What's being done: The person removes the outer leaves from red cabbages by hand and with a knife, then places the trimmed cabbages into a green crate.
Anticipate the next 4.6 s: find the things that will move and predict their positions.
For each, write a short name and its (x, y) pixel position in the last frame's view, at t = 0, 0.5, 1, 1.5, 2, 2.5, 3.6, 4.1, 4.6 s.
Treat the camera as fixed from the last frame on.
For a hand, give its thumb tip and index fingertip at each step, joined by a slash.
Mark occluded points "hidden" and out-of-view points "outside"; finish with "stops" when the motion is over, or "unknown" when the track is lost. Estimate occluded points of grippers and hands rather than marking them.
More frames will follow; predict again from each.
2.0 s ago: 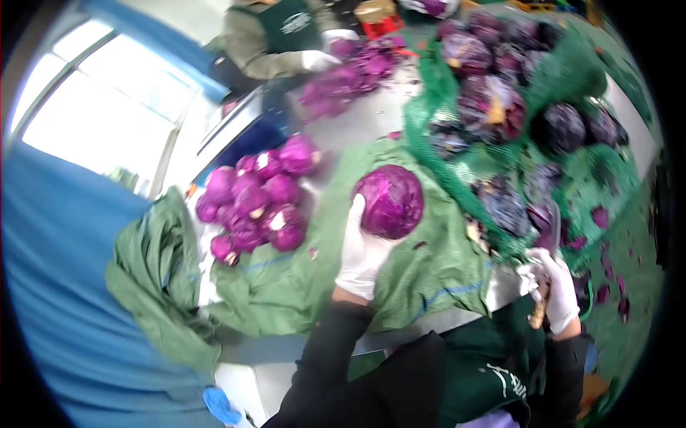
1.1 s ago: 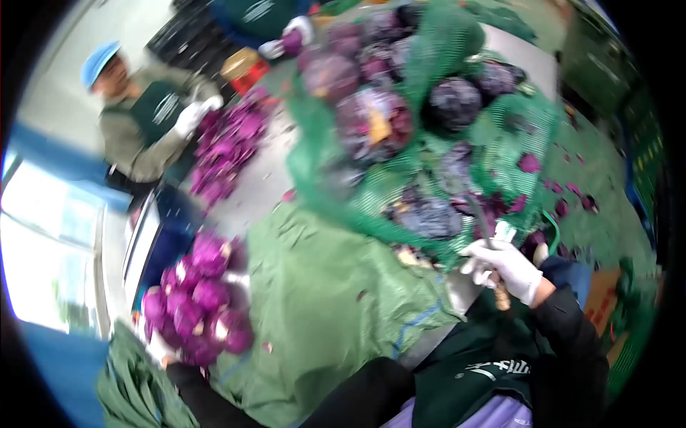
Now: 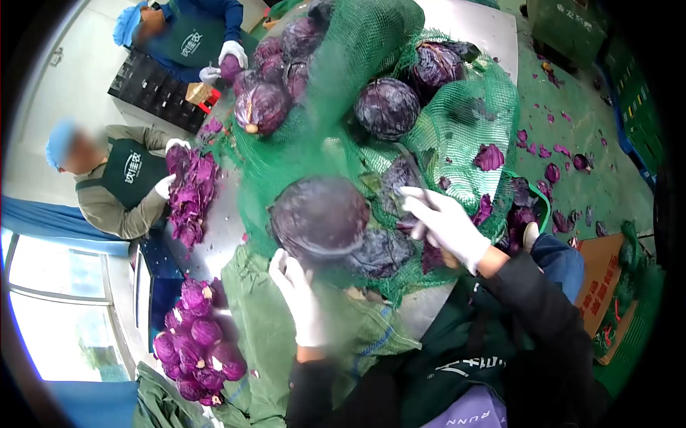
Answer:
large red cabbage: (319, 219) (324, 193) (458, 222) (469, 241) (480, 242) (483, 234) (421, 250) (470, 222) (479, 210)
knife with wooden handle: (422, 193) (374, 205) (508, 227) (545, 223) (505, 261) (510, 258) (482, 227) (520, 221) (499, 198)
cut cabbage stem end: hidden hidden hidden hidden hidden hidden (501, 181) (543, 214) hidden
left hand: (288, 258)/(280, 245) (275, 189)/(293, 181) (419, 229)/(412, 194) (475, 268)/(454, 202) (501, 276)/(454, 199) (499, 273)/(485, 196) (421, 306)/(370, 226) (464, 240)/(444, 177) (488, 217)/(459, 167)
right hand: (409, 200)/(403, 199) (356, 171)/(356, 186) (494, 245)/(504, 197) (534, 255)/(545, 223) (504, 284)/(512, 271) (504, 272)/(514, 264) (480, 228)/(480, 228) (512, 238)/(515, 232) (506, 207)/(496, 164)

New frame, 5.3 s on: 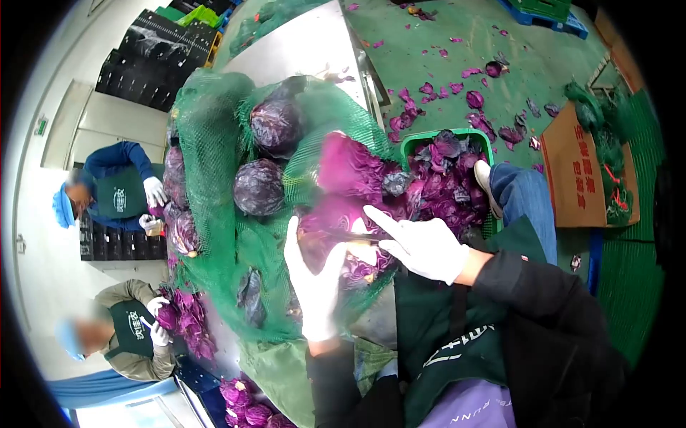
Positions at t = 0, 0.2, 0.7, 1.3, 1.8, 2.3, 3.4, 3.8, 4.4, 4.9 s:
large red cabbage: (343, 242) (343, 238) (348, 237) (350, 261) (350, 266) (343, 272) (337, 278) (338, 270) stops
knife with wooden handle: (364, 238) (360, 225) (358, 166) (352, 157) (382, 244) (381, 196) (344, 224) (353, 250) (371, 227) (365, 246)
loose purple cabbage leaves: (349, 167) (352, 165) (341, 164) (337, 186) (263, 280) stops
left hand: (339, 245)/(297, 218) (336, 239)/(296, 218) (334, 239)/(293, 225) (345, 274)/(298, 244) (333, 258)/(314, 243) (324, 270)/(306, 259) (323, 290)/(297, 287) (329, 261)/(296, 252) (315, 274)/(297, 256) (333, 274)/(294, 258)
right hand: (384, 246)/(369, 206) (374, 235)/(359, 199) (358, 184)/(357, 179) (349, 178)/(356, 162) (379, 260)/(373, 220) (368, 214)/(370, 182) (339, 238)/(337, 219) (368, 260)/(353, 230) (376, 241)/(366, 204) (375, 264)/(364, 241)

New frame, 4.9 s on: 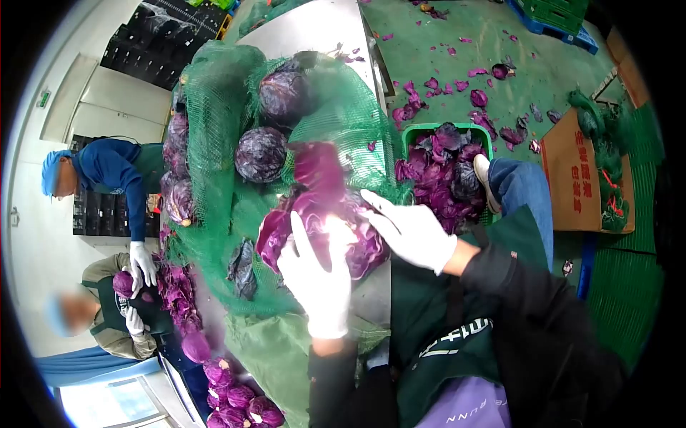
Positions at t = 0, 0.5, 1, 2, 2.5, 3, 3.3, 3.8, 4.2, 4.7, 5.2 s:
large red cabbage: (336, 233) (338, 234) (335, 226) (321, 213) (315, 218) (333, 218) (326, 219) (327, 230) (326, 236) (326, 231) (326, 227)
knife with wooden handle: (367, 210) (374, 222) (394, 167) (325, 171) (325, 150) (342, 150) (343, 163) stops
left hand: (333, 235)/(295, 215) (336, 230)/(296, 222) (334, 227)/(296, 225) (327, 219)/(292, 203) (332, 225)/(289, 209) (346, 219)/(297, 203) (368, 228)/(298, 208) (368, 240)/(299, 220) (368, 245)/(296, 226) unknown
right hand: (376, 228)/(367, 205) (378, 229)/(373, 202) (388, 175)/(387, 156) (328, 195)/(332, 161) (315, 164)/(330, 138) (333, 166)/(341, 153) (350, 175)/(346, 166) (337, 180)/(349, 155) stops

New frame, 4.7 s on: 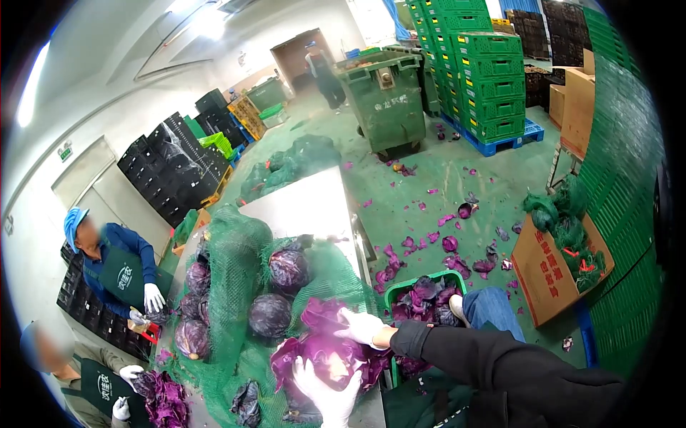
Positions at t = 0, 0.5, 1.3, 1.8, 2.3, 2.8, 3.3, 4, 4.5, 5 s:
large red cabbage: (328, 367) (328, 365) (338, 365) (335, 365) (333, 366) (331, 367) (324, 361) (322, 351) (317, 349) (318, 345)
knife with wooden handle: (340, 321) (339, 320) (339, 322) (334, 321) (328, 320) (322, 319) (326, 315) (337, 352) (326, 337) (319, 322)

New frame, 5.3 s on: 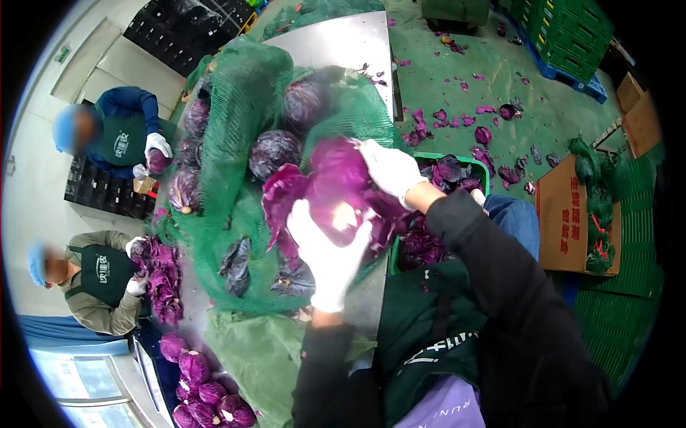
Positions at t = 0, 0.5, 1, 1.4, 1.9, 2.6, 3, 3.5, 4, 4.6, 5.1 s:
large red cabbage: (336, 212) (320, 218) (330, 212) (326, 210) (325, 213) (339, 223) (332, 218) (331, 227) (336, 242) (356, 266) (343, 251)
knife with wooden handle: (362, 153) (384, 156) (326, 205) (316, 151) (310, 194) (315, 209) (295, 135) (313, 164) (312, 166) (315, 203) (346, 183)
left hand: (362, 224)/(303, 201) (352, 233)/(291, 229) (359, 220)/(303, 196) (362, 220)/(299, 201) (363, 219)/(298, 200) (366, 222)/(298, 201) (363, 226)/(303, 201) (346, 235)/(305, 212) (351, 242)/(318, 222) (375, 278)/(329, 245) (349, 258)/(306, 230)
right hand: (362, 158)/(363, 155) (376, 169)/(385, 162) (341, 218)/(333, 179) (313, 167)/(324, 154) (341, 209)/(332, 193) (340, 207)/(336, 200) (301, 162)/(311, 151) (310, 192)/(313, 162) (309, 186)/(324, 167) (324, 221)/(330, 198) (353, 207)/(357, 196)

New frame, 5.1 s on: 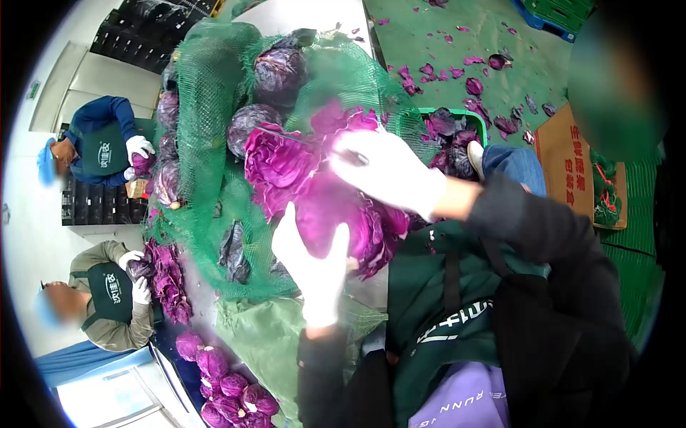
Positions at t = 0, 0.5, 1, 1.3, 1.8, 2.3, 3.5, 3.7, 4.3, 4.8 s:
large red cabbage: (336, 224) (344, 208) (365, 193) (365, 195) (363, 191) (349, 206) (360, 188) (362, 183) (370, 182) (349, 204)
knife with wooden handle: (327, 148) (385, 204) (393, 155) (432, 125) (397, 159) (410, 152) (385, 179) (384, 169) (392, 161) (406, 127)
left hand: (344, 230)/(291, 206) (309, 178)/(288, 170) (360, 225)/(338, 158) (379, 221)/(339, 179) (378, 213)/(336, 174) (364, 235)/(312, 199) (386, 210)/(334, 171) (388, 202)/(336, 167) (396, 195)/(346, 161) (370, 227)/(316, 205)
right hand: (338, 173)/(342, 161) (361, 222)/(378, 182) (392, 169)/(388, 149) (430, 143)/(432, 131) (384, 196)/(390, 183) (406, 177)/(403, 159) (393, 196)/(391, 153) (388, 187)/(384, 146) (396, 171)/(391, 141) (409, 136)/(404, 130)

